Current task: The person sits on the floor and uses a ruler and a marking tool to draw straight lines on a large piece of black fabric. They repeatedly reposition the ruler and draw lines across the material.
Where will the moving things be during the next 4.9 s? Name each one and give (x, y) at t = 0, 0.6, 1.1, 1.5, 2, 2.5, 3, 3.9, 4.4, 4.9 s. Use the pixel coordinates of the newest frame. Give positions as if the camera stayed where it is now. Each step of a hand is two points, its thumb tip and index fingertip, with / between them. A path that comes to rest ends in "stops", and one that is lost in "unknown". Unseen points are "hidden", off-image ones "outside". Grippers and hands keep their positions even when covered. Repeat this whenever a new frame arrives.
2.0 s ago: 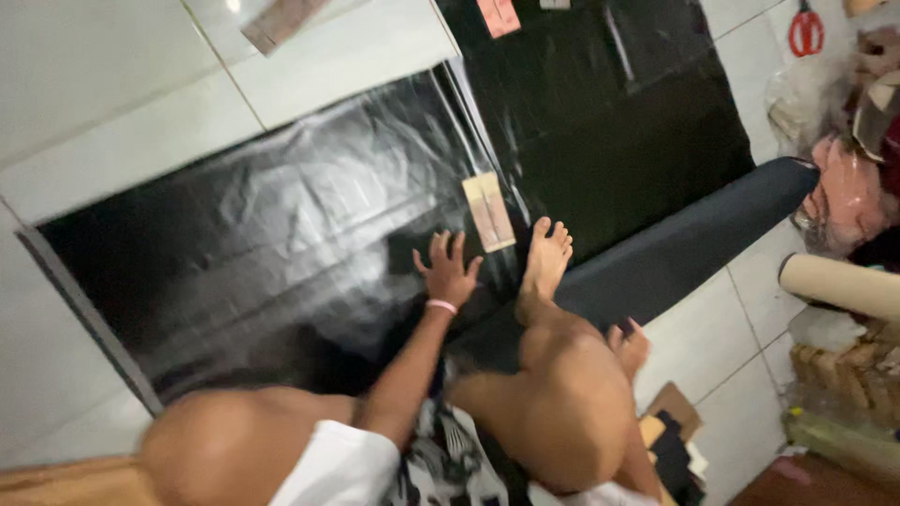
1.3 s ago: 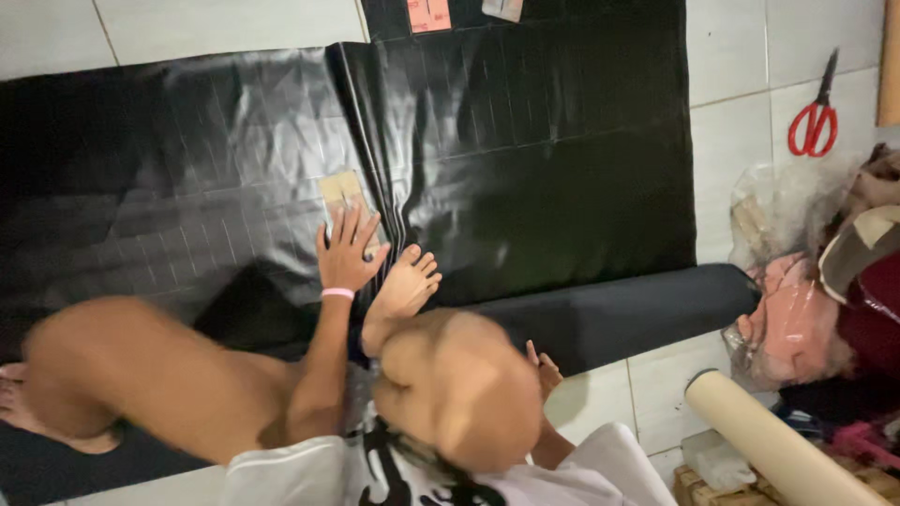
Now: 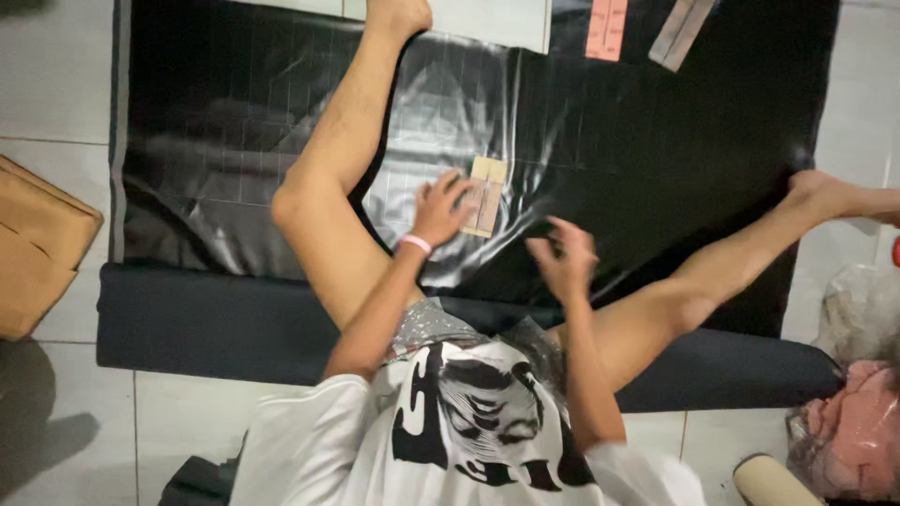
tan rectangular ruler template with a center slot: (484, 197) (478, 199) (477, 202) (477, 203) (478, 202) (479, 204) (477, 203) (510, 209) stops
thin dark marking pen: hidden (523, 212) (529, 208) (534, 204) (541, 199) (502, 188) (478, 246) (551, 236) hidden hidden
left hand: (480, 204)/(476, 176) (456, 221)/(466, 185) (454, 223)/(465, 187) (453, 225)/(465, 189) (460, 230)/(476, 190) (463, 232)/(488, 196) (462, 231)/(471, 174) (496, 239)/(510, 178) (490, 236)/(496, 188) (491, 238)/(497, 190)
right hand: (535, 244)/(555, 223) (479, 244)/(493, 206) (478, 248)/(493, 211) (479, 250)/(494, 213) (558, 192)/(553, 192) (512, 199)/(504, 188) (496, 255)/(482, 242) (540, 231)/(546, 219) (508, 255)/(527, 218) (506, 255)/(526, 219)

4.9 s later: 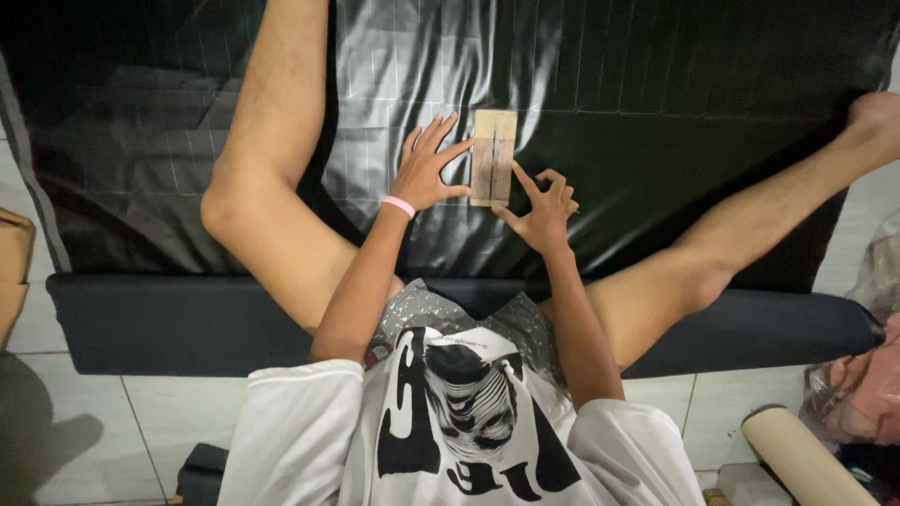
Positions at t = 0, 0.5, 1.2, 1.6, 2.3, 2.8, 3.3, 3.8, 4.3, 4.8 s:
tan rectangular ruler template with a center slot: (492, 159) (493, 157) (492, 155) (491, 158) (491, 158) (521, 170) (538, 165) stops
thin dark marking pen: hidden hidden (530, 121) (511, 211) (504, 150) (580, 195) hidden hidden hidden hidden
left hand: (473, 198)/(476, 140) (471, 199)/(477, 139) (470, 197)/(506, 142) (469, 199)/(502, 145) (470, 203)/(479, 128) (503, 213)/(508, 145) (518, 200)/(524, 144) (521, 206)/(527, 149) (521, 213)/(527, 153) (519, 190)/(544, 153)
right hand: (494, 213)/(514, 170) (496, 211)/(515, 167) (547, 125)/(538, 114) (525, 216)/(515, 204) (515, 177)/(507, 161) (566, 185)/(571, 175) (536, 214)/(559, 168) (535, 215)/(558, 171) (534, 216)/(558, 170) (614, 156)/(617, 145)

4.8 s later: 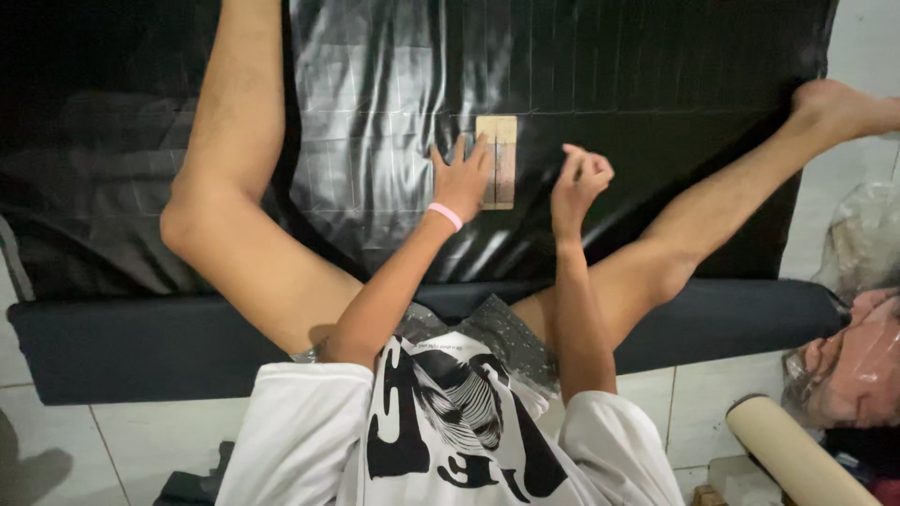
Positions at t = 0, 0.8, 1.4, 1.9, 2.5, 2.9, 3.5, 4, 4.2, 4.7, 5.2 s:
tan rectangular ruler template with a center slot: (495, 163) (491, 163) (488, 159) (446, 123) (533, 157) (531, 158) (531, 157) (532, 158) (531, 157) (537, 168) (533, 174)
thin dark marking pen: hidden (509, 223) (497, 147) hidden hidden hidden hidden hidden hidden (579, 133) (567, 143)
left hand: (475, 189)/(496, 150) (472, 190)/(501, 160) (469, 196)/(491, 118) (453, 152)/(429, 120) (515, 195)/(510, 141) (516, 202)/(515, 150) (510, 184)/(517, 149) (518, 206)/(515, 156) (517, 206)/(513, 154) (520, 198)/(549, 156) (514, 195)/(549, 155)
right hand: (562, 149)/(564, 138) (523, 229)/(509, 221) (511, 166)/(502, 157) (605, 146)/(593, 150) (535, 207)/(552, 160) (534, 208)/(550, 161) (535, 209)/(550, 163) (536, 210)/(551, 161) (538, 211)/(553, 163) (592, 137)/(582, 124) (582, 145)/(571, 137)

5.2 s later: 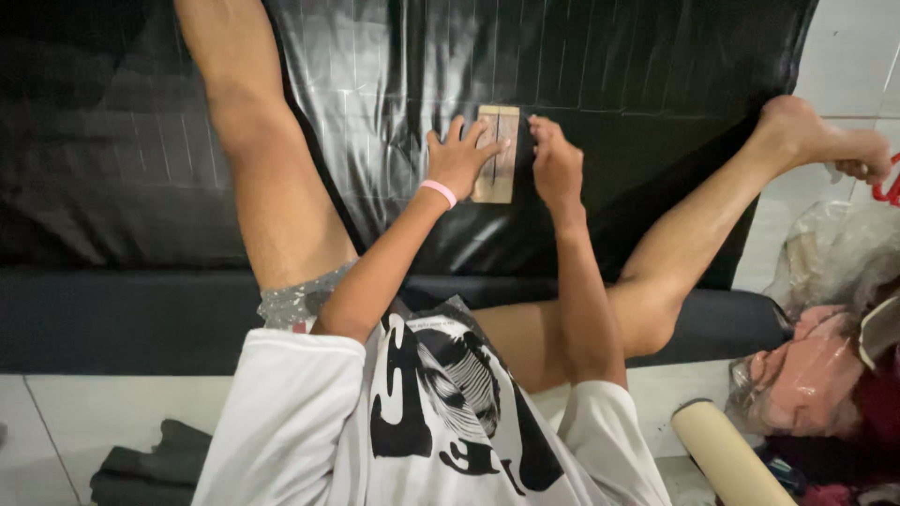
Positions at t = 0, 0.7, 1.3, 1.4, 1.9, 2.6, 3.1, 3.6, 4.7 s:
tan rectangular ruler template with a center slot: (495, 155) (489, 147) (485, 143) (483, 143) (517, 141) stops
thin dark marking pen: (530, 124) (509, 194) (488, 181) hidden hidden hidden hidden hidden (514, 196)
left hand: (475, 175)/(513, 135) (466, 191)/(500, 134) (464, 191)/(480, 107) (464, 195)/(472, 113) (494, 166)/(497, 107) (489, 178)/(496, 125) (492, 188)/(495, 124) (495, 184)/(498, 121) (484, 185)/(528, 127)
right hand: (545, 127)/(535, 118) (527, 204)/(511, 195) (509, 187)/(494, 175) (528, 164)/(515, 155) (520, 196)/(541, 142) (513, 197)/(534, 148) (511, 196)/(534, 145) (513, 192)/(535, 139) (538, 210)/(522, 197)

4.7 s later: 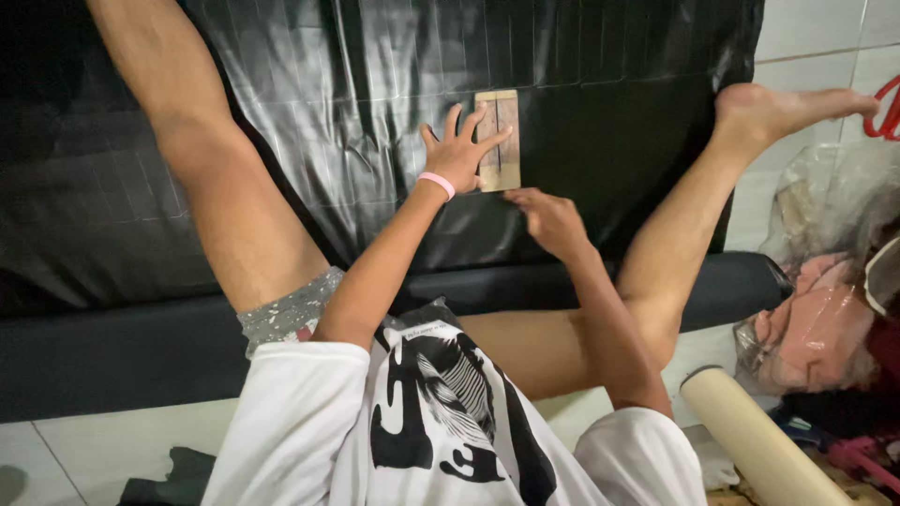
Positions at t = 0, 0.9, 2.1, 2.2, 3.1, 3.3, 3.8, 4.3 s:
tan rectangular ruler template with a center slot: (498, 141) (493, 135) (549, 112) (549, 114) (547, 144) (548, 134) stops
left hand: (477, 189)/(511, 128) (477, 179)/(514, 113) (132, 247)/(125, 241) (250, 261)/(238, 256) (312, 307)/(280, 281) (290, 305)/(258, 300) (428, 162)/(410, 140) (531, 172)/(534, 114)
right hand: (531, 208)/(514, 197) (538, 173)/(524, 161) (530, 150)/(570, 106) (533, 151)/(571, 111) (536, 184)/(571, 149) (540, 169)/(573, 138) (549, 178)/(564, 118) (548, 183)/(563, 132)

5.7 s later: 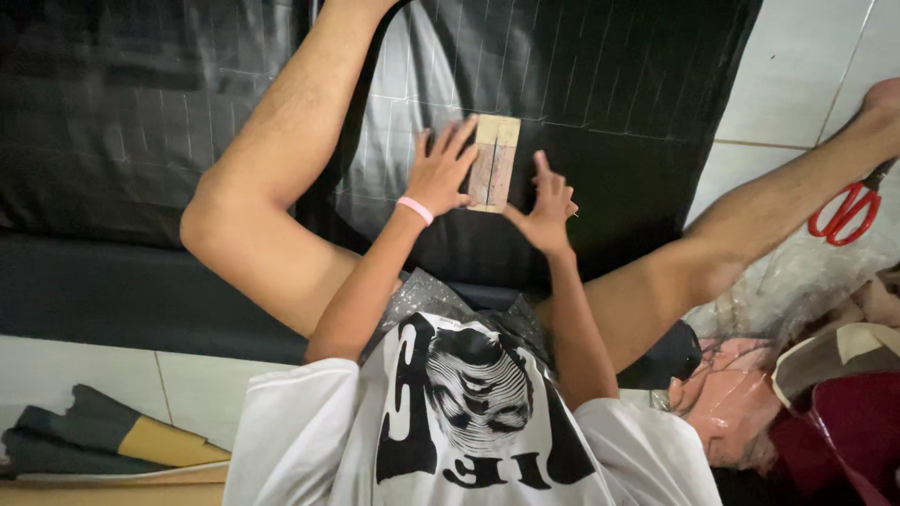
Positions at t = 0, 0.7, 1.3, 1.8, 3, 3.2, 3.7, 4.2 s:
tan rectangular ruler template with a center slot: (491, 164) (493, 164) (492, 164) (491, 161) (530, 169) stops
thin dark marking pen: hidden (528, 136) (506, 215) (486, 214) hidden hidden hidden hidden
left hand: (469, 205)/(476, 151) (469, 200)/(507, 149) (467, 204)/(502, 150) (467, 203)/(479, 128) (504, 206)/(516, 153) stops
right hand: (498, 201)/(537, 156) (540, 152)/(532, 142) (518, 222)/(506, 214) (500, 221)/(493, 216) (526, 224)/(549, 178) stops

